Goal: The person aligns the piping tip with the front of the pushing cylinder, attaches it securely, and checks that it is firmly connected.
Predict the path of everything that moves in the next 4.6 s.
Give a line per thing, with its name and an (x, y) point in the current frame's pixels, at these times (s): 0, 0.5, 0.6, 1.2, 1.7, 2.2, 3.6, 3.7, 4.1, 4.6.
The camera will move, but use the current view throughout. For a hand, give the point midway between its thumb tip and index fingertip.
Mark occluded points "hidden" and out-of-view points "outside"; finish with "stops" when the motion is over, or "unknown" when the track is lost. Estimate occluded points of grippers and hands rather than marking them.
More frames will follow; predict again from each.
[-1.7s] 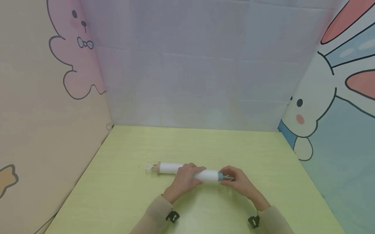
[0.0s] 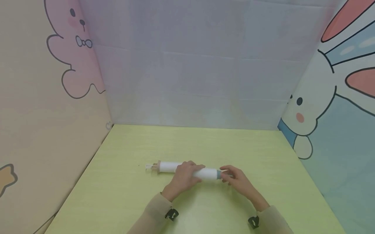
white piping cylinder with blue trim: (204, 174) (205, 174) (205, 174) (207, 175) (213, 172) (222, 169) (227, 170) stops
metal piping tip with blue collar: (223, 175) (224, 176) (224, 176) (226, 177) (232, 174) (241, 170) (245, 170) stops
left hand: (202, 174) (202, 175) (203, 175) (204, 175) (209, 172) (217, 168) (223, 168) (223, 168) (223, 168) (220, 167)
right hand: (219, 173) (218, 177) (218, 177) (219, 178) (224, 174) (233, 169) (239, 169) stops

